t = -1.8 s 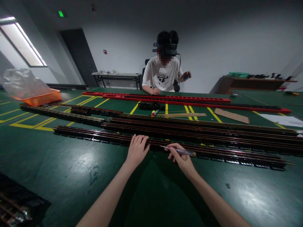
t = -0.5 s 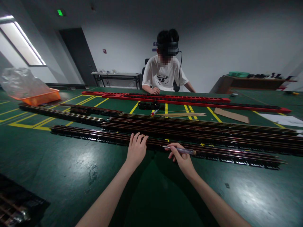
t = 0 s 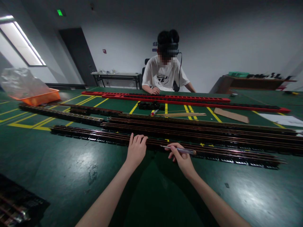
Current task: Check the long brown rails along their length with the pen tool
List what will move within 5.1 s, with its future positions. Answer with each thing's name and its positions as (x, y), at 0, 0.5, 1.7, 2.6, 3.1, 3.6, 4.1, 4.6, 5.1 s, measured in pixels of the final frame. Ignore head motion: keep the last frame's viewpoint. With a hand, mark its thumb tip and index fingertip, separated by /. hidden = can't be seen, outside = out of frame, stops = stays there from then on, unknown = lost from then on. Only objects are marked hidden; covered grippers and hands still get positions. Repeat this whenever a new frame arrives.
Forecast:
long dark brown rail: (154, 143) (152, 143) (148, 143) (149, 143) (149, 143) (148, 142) (144, 142) (141, 141) (141, 141)

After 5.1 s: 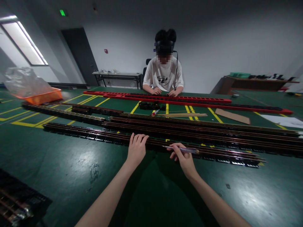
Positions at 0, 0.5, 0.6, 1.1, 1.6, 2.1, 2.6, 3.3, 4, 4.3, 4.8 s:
long dark brown rail: (142, 141) (141, 141) (141, 141) (141, 141) (141, 141) (141, 141) (140, 141) (134, 140) (132, 140) (131, 140) (129, 139)
left hand: (142, 143)/(149, 137) (142, 143)/(148, 137) (141, 143)/(148, 137) (142, 143)/(149, 138) (148, 145)/(148, 138) (152, 145)/(148, 138) (149, 144)/(148, 136) (144, 143)/(148, 137) (143, 143)/(148, 138) (142, 143)/(147, 137) (140, 143)/(147, 137)

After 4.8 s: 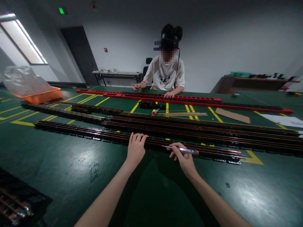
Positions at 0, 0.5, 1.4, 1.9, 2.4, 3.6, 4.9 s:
long dark brown rail: (129, 139) (129, 138) (128, 138) (124, 137) (122, 138) (121, 137) (118, 137)
left hand: (140, 142)/(147, 137) (142, 143)/(148, 137) (147, 143)/(149, 136) (143, 142)/(148, 136) (142, 142)/(148, 137) (140, 143)/(148, 137) (148, 143)/(148, 136)

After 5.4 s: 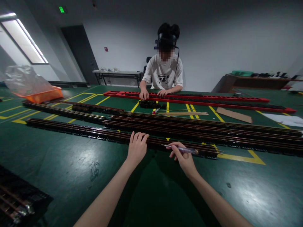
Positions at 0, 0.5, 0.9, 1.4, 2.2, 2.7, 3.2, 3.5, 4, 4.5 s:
long dark brown rail: (114, 136) (112, 135) (112, 135) (111, 135) (111, 136) (112, 135) (111, 136) (108, 135) (104, 135) (103, 135)
left hand: (144, 141)/(149, 136) (142, 141)/(148, 136) (141, 141)/(148, 136) (141, 142)/(148, 136) (146, 143)/(149, 137) (152, 144)/(148, 136) (150, 143)/(149, 136) (147, 142)/(149, 136) (145, 142)/(149, 136) (143, 142)/(149, 136)

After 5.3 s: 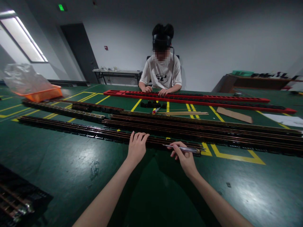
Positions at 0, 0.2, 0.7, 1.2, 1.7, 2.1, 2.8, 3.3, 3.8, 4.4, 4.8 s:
long dark brown rail: (102, 134) (102, 133) (103, 134) (102, 134) (102, 134) (102, 133) (98, 133) (96, 133) stops
left hand: (142, 141)/(149, 135) (142, 141)/(149, 136) (141, 142)/(149, 136) (150, 144)/(149, 136) (152, 143)/(149, 137) (150, 142)/(150, 136) (146, 142)/(150, 137) (144, 142)/(150, 136) stops

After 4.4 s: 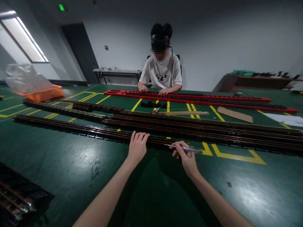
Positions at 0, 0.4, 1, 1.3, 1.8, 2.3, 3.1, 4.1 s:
left hand: (142, 141)/(150, 135) (142, 141)/(149, 136) (146, 143)/(151, 136) (150, 144)/(151, 136) stops

